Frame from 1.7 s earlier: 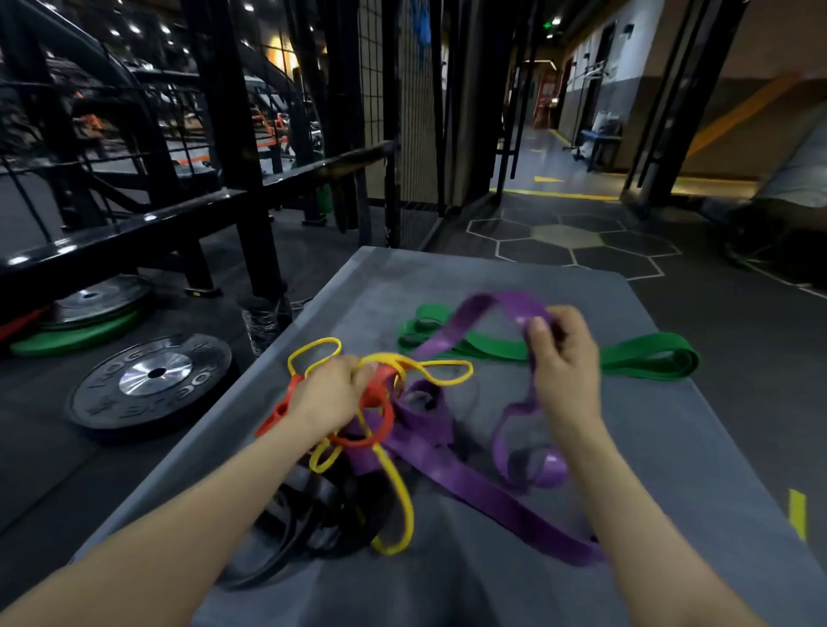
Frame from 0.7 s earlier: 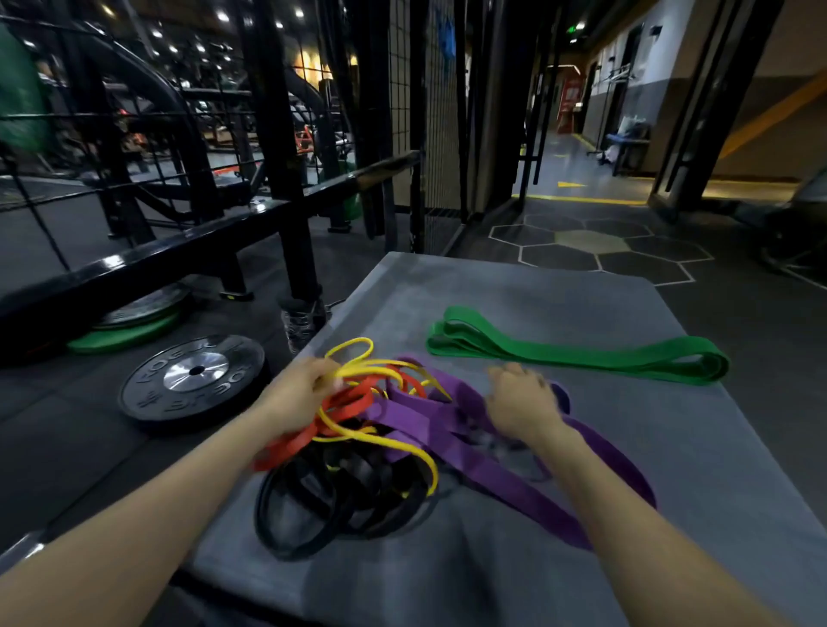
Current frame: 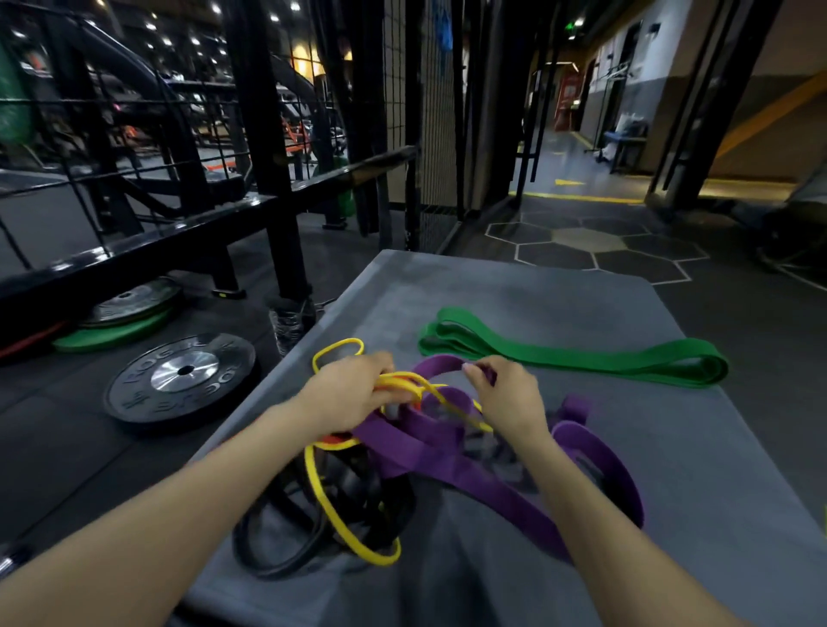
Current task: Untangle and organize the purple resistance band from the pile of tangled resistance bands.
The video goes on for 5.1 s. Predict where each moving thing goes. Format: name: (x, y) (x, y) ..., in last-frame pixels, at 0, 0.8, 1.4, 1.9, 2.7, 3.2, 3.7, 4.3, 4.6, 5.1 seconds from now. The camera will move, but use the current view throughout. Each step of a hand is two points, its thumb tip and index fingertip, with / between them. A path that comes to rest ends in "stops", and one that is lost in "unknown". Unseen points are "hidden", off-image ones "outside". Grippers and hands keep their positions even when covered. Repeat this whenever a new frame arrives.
purple resistance band: (478, 459) (503, 457) (543, 461) (526, 455) (543, 402) (533, 438) (493, 500) (499, 483) (498, 478) (504, 535)
thin yellow resistance band: (368, 414) (380, 417) (334, 410) (311, 412) (314, 420) (306, 414) stops
red resistance band: (339, 437) (324, 405) (261, 431) (289, 416) (271, 436) stops
left hand: (411, 392)/(386, 383) (361, 333)/(346, 345) (416, 457)/(411, 408) (303, 354)/(297, 376) (357, 393)/(326, 394) (526, 466)/(506, 425) (444, 485)/(450, 477) (474, 474)/(440, 436) (474, 466)/(445, 454) (496, 521)/(461, 494)
right hand: (466, 362)/(473, 375) (555, 409)/(555, 414) (447, 438)/(446, 416) (394, 443)/(424, 393) (578, 369)/(585, 382) (534, 447)/(534, 430) (532, 486)/(552, 468) (569, 410)/(571, 391) (548, 417)/(560, 422) (572, 423)/(568, 428)

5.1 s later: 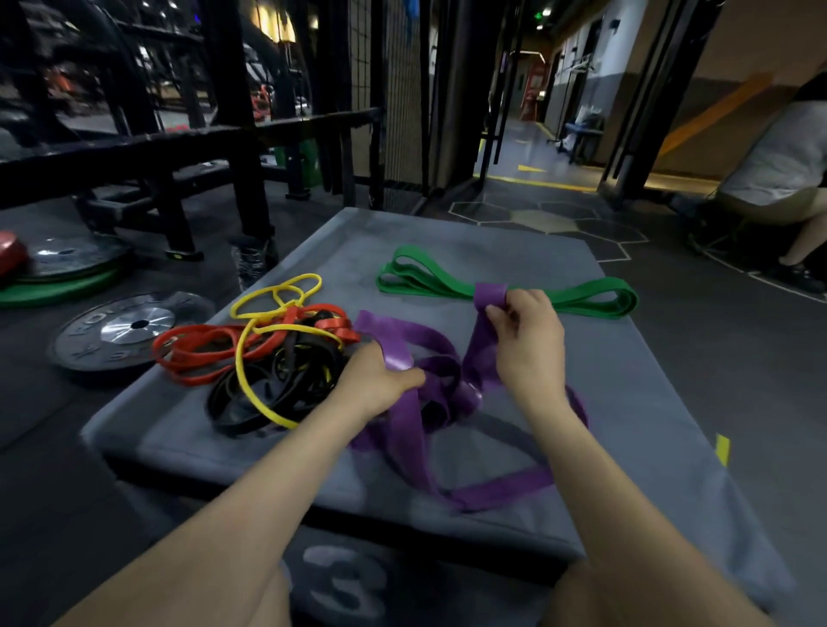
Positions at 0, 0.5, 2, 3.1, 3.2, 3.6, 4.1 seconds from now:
purple resistance band: (439, 394) (497, 452) (508, 143) (414, 11) (407, 11) (407, 41) (495, 98)
left hand: (432, 377)/(406, 374) (516, 341)/(473, 275) outside unknown
right hand: (495, 302)/(493, 309) (520, 266)/(543, 288) outside outside outside outside (466, 190)/(448, 177)

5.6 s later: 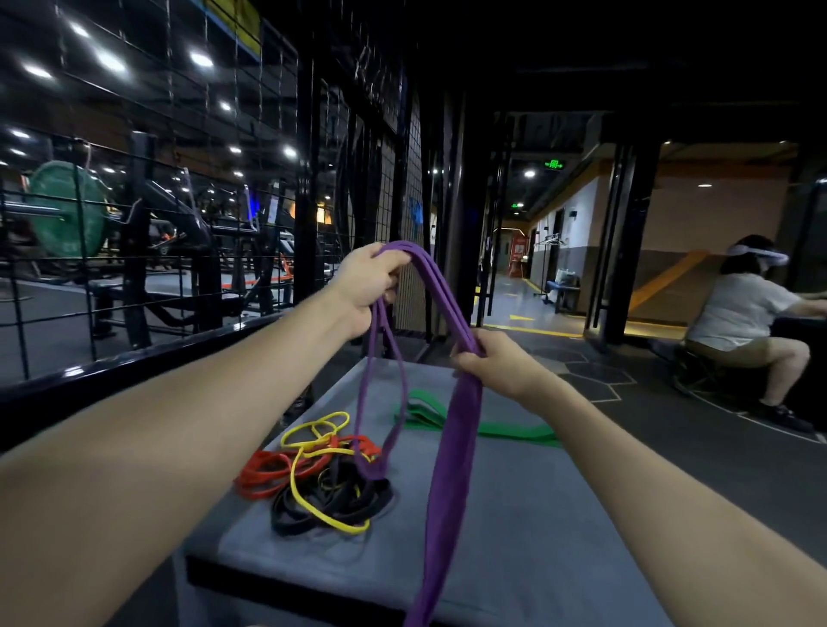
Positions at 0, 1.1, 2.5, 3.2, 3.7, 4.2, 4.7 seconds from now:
purple resistance band: (463, 381) (473, 424) (500, 408) (465, 464) (466, 524) (504, 533) (508, 543)
left hand: (408, 255)/(414, 256) (426, 257)/(436, 268) (493, 221)/(495, 250) (426, 328)/(415, 348) (435, 420)/(424, 426) (499, 471)/(477, 468) (491, 492)/(472, 476)
right hand: (457, 357)/(456, 359) (469, 391)/(466, 385) (520, 311)/(514, 313) (455, 378)/(453, 376) (558, 487)/(559, 473) (599, 529)/(612, 538) (585, 482)/(576, 474)

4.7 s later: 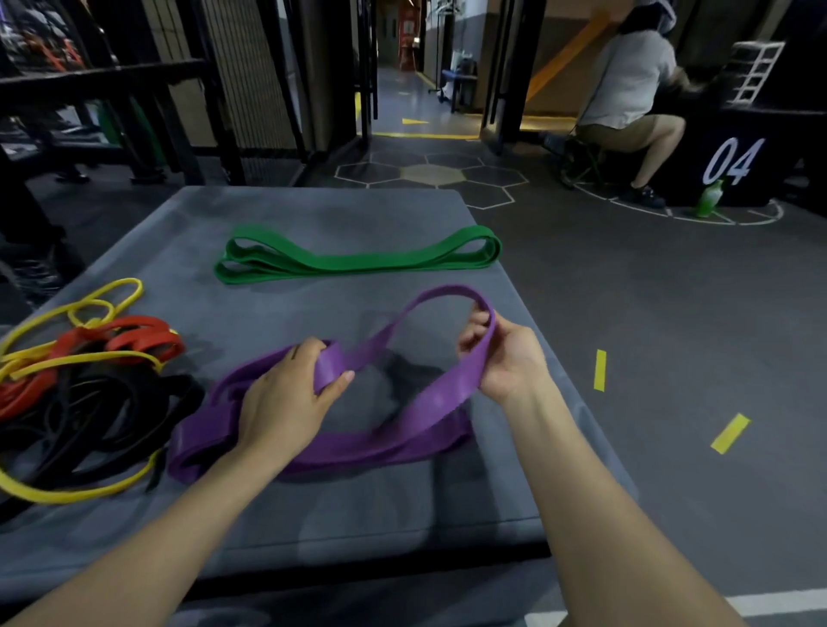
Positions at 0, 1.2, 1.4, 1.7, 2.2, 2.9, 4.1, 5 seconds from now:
purple resistance band: (381, 420) (225, 382) (260, 351) (330, 206) (223, 133) (164, 69) (330, 104) (375, 271)
left hand: (350, 362)/(323, 344) (167, 194)/(157, 192) (143, 65)/(130, 53) outside unknown
right hand: (482, 316)/(470, 310) (172, 233)/(187, 202) (182, 87)/(153, 50) outside outside outside outside (493, 264)/(498, 255)

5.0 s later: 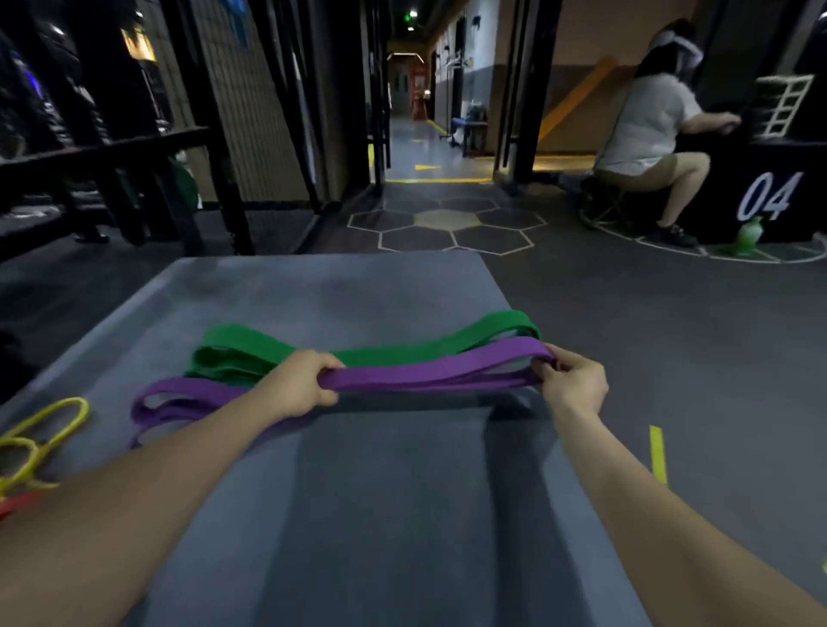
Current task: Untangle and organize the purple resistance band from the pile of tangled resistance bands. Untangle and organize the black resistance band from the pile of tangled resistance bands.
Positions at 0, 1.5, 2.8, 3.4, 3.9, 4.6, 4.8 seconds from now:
purple resistance band: (381, 378) (347, 404) (342, 402) (346, 401) (328, 410) outside outside
thin yellow resistance band: (36, 450) (36, 450) (36, 450) (36, 450) (36, 450) (36, 450) (10, 527)
left hand: (336, 398)/(346, 373) (228, 430)/(249, 380) (206, 417)/(210, 353) (256, 426)/(263, 385) (235, 418)/(246, 376) outside outside
right hand: (532, 364)/(538, 350) (376, 404)/(370, 388) (377, 405)/(371, 391) (379, 407)/(373, 388) (361, 413)/(356, 388) outside/(8, 614) outside

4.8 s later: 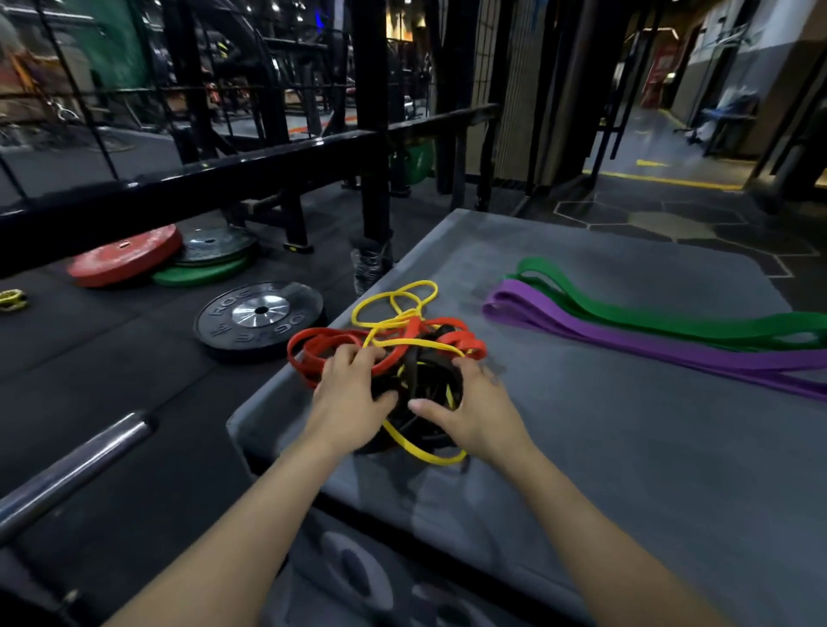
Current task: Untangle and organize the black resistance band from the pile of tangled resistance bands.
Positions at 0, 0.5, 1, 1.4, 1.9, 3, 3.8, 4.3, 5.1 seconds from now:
black resistance band: (413, 394) (397, 393) (418, 372) (441, 370) (470, 401) (499, 403) (537, 383) (501, 379) (489, 388)
thin yellow resistance band: (394, 344) (390, 342) (385, 333) (389, 332) (391, 347) (383, 361) (402, 375) (389, 379) (390, 378)
red resistance band: (375, 348) (375, 348) (364, 340) (373, 341) (363, 358) (384, 355) (397, 355) (384, 357) (389, 356)
left hand: (393, 392)/(380, 346) (373, 409)/(372, 364) (329, 381)/(351, 365) (319, 406)/(338, 383) (445, 375)/(436, 340) (437, 388)/(440, 366) (364, 355)/(358, 355) (458, 410)/(442, 406) (334, 361)/(343, 364)
right hand: (411, 400)/(449, 362) (415, 392)/(440, 366) (455, 343)/(454, 335) (495, 328)/(488, 318) (507, 380)/(489, 366) (461, 459)/(476, 414) (575, 374)/(572, 363) (515, 425)/(524, 357) (490, 404)/(480, 358)

